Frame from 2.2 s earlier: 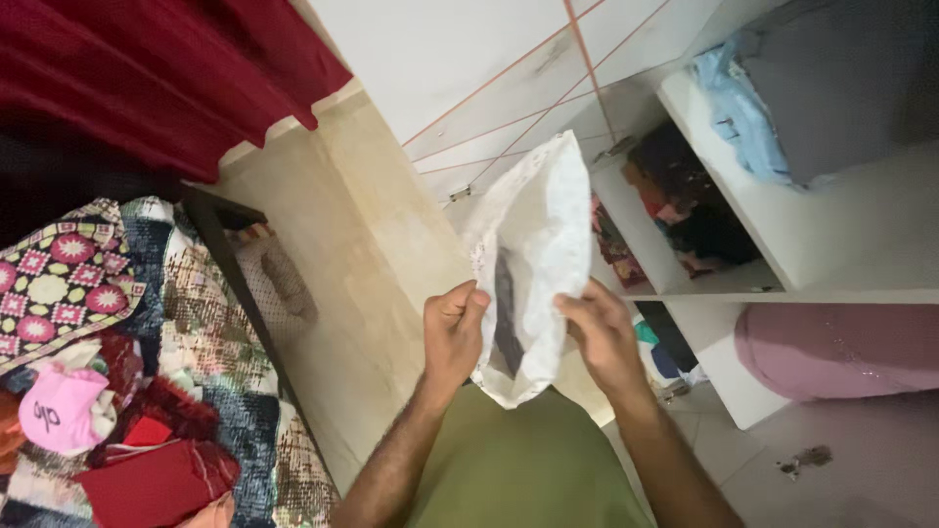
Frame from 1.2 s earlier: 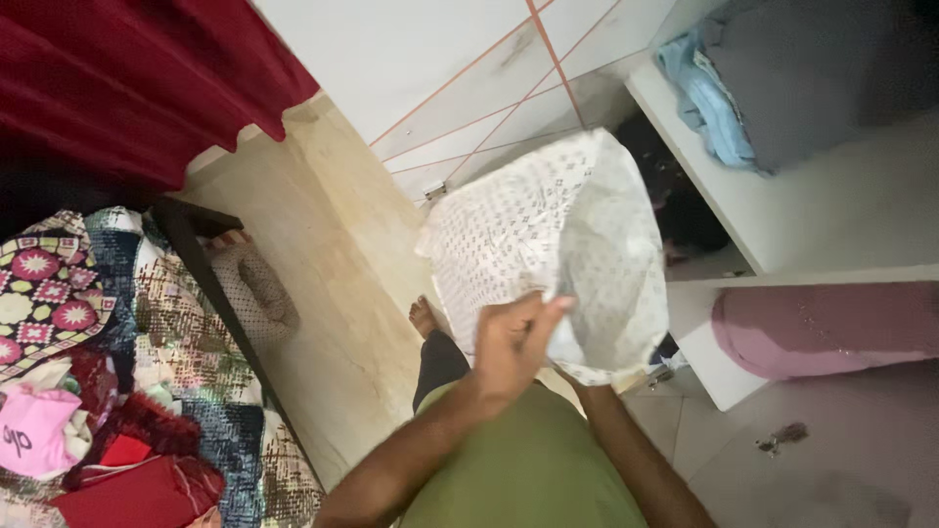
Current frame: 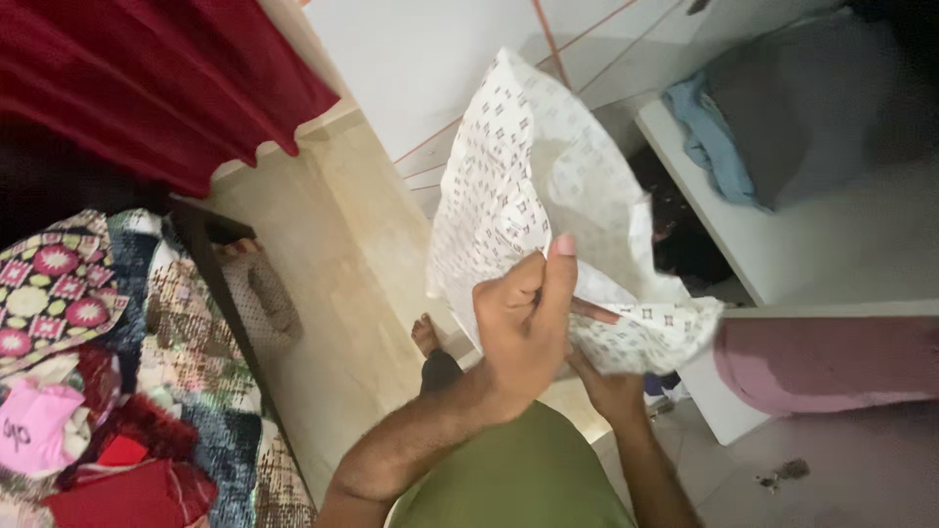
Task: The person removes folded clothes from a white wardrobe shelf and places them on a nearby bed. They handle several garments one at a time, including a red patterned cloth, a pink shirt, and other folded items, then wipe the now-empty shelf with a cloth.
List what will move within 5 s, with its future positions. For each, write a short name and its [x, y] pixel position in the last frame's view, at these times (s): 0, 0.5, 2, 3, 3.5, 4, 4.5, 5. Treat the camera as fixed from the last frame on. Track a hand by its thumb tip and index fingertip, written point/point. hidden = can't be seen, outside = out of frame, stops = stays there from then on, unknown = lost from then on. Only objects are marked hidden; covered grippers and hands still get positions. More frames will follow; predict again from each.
white patterned bag: [550, 220] [551, 262] [272, 504] [131, 400] [125, 341] [129, 365] outside outside
left hand: [574, 244]/[569, 306] [466, 325]/[445, 299] [363, 468]/[348, 410] [193, 394]/[139, 399] [197, 364]/[186, 350] [157, 382]/[152, 392] [137, 527]/[151, 511] outside
right hand: [570, 353]/[595, 318] [592, 328]/[610, 301] [385, 452]/[342, 407] [256, 309]/[239, 285] [198, 264]/[193, 256] [172, 284]/[180, 294] [213, 444]/[224, 431] outside

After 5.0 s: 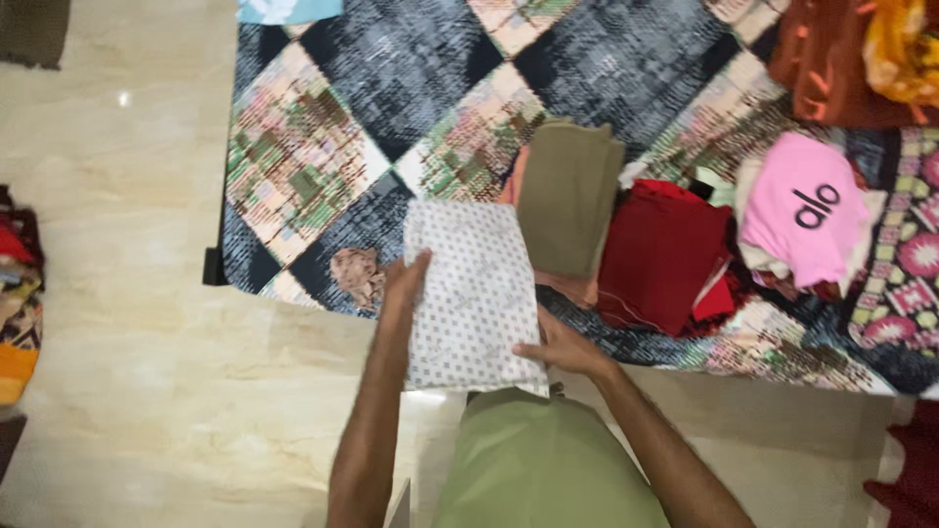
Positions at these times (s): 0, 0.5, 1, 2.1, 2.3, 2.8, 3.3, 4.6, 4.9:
white patterned bag: [472, 296] [424, 205] [468, 250] stops
left hand: [426, 253]/[426, 250] [430, 240]/[411, 235] [583, 388]/[595, 384] outside outside outside outside outside outside
right hand: [511, 350]/[513, 295] [571, 354]/[583, 341] [684, 487]/[685, 476] outside outside outside outside outside outside

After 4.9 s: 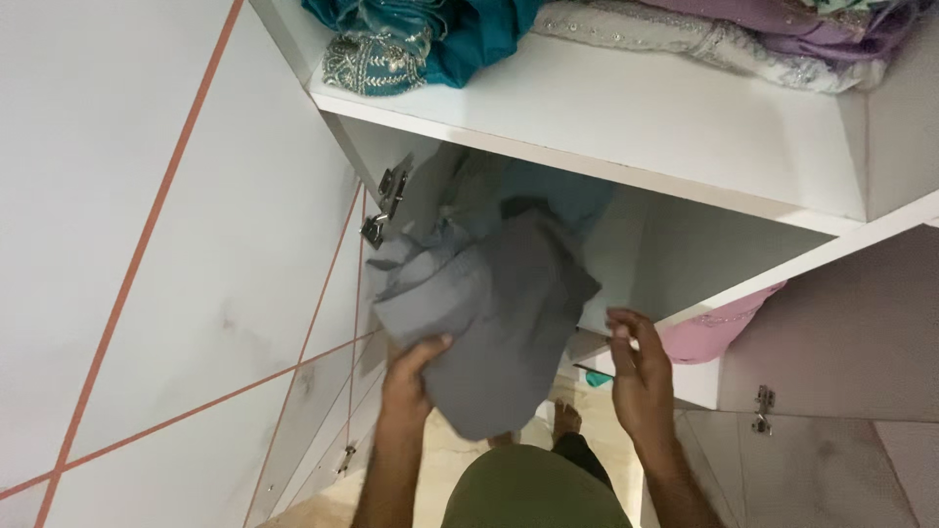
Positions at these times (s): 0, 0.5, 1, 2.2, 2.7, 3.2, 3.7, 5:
grey folded garment: [491, 323] [510, 451] outside outside outside outside outside outside
left hand: [443, 342]/[433, 300] [482, 484]/[471, 388] outside/[486, 499] outside outside outside outside outside
right hand: [618, 331]/[610, 316] [523, 366]/[505, 337] [562, 424]/[527, 402] outside outside outside outside outside

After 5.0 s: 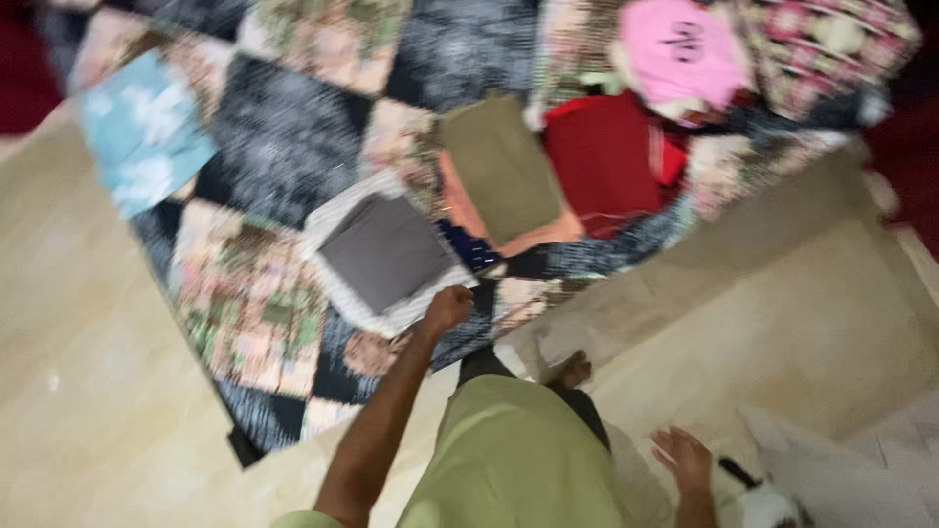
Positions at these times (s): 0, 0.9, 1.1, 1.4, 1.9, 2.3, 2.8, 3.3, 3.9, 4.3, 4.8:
left hand: [471, 301]/[470, 294] [698, 500]/[704, 491] outside outside outside outside outside outside outside outside outside
right hand: [674, 419]/[666, 415] outside outside outside outside outside outside outside outside outside outside

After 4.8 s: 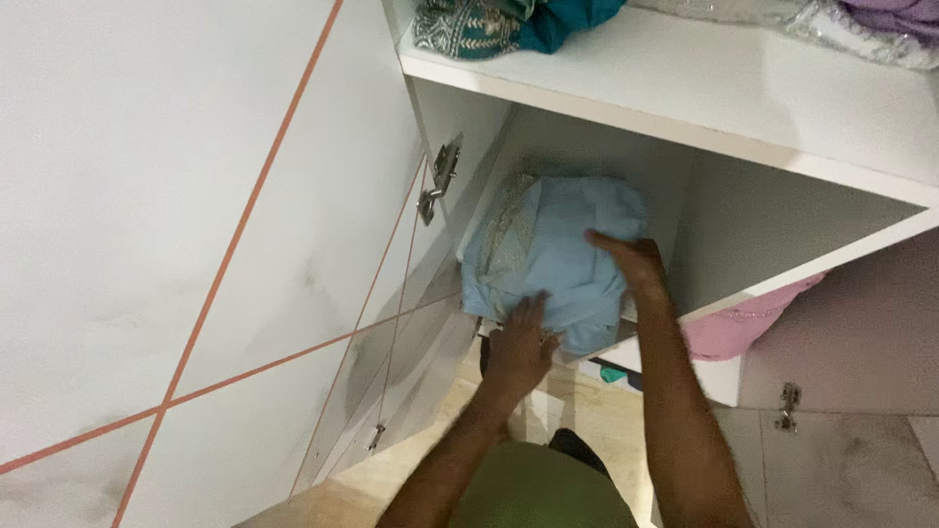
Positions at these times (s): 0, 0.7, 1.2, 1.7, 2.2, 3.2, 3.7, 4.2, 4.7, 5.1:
light blue embroidered garment: [555, 261] [549, 300] [524, 434] outside outside outside outside outside stops
left hand: [561, 339]/[544, 291] [493, 335]/[498, 338] [419, 494]/[411, 480] outside outside outside outside outside outside outside
right hand: [584, 236]/[608, 249] [593, 286]/[580, 282] [566, 394]/[549, 393] outside outside outside outside outside outside outside

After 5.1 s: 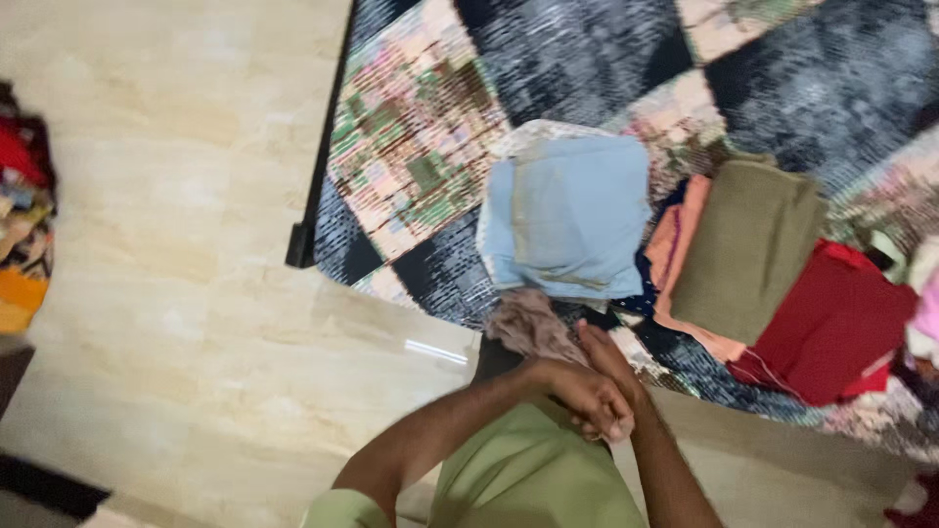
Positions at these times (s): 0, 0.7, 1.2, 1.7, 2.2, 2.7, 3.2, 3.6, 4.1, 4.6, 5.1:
beige-pink patterned rag: [536, 330] [701, 439] [732, 522] outside outside outside outside outside outside outside outside
left hand: [603, 428]/[604, 431] outside outside/[814, 525] outside outside outside outside outside outside outside outside
right hand: [577, 328]/[572, 331] [751, 479]/[725, 458] outside outside outside outside outside outside outside outside outside

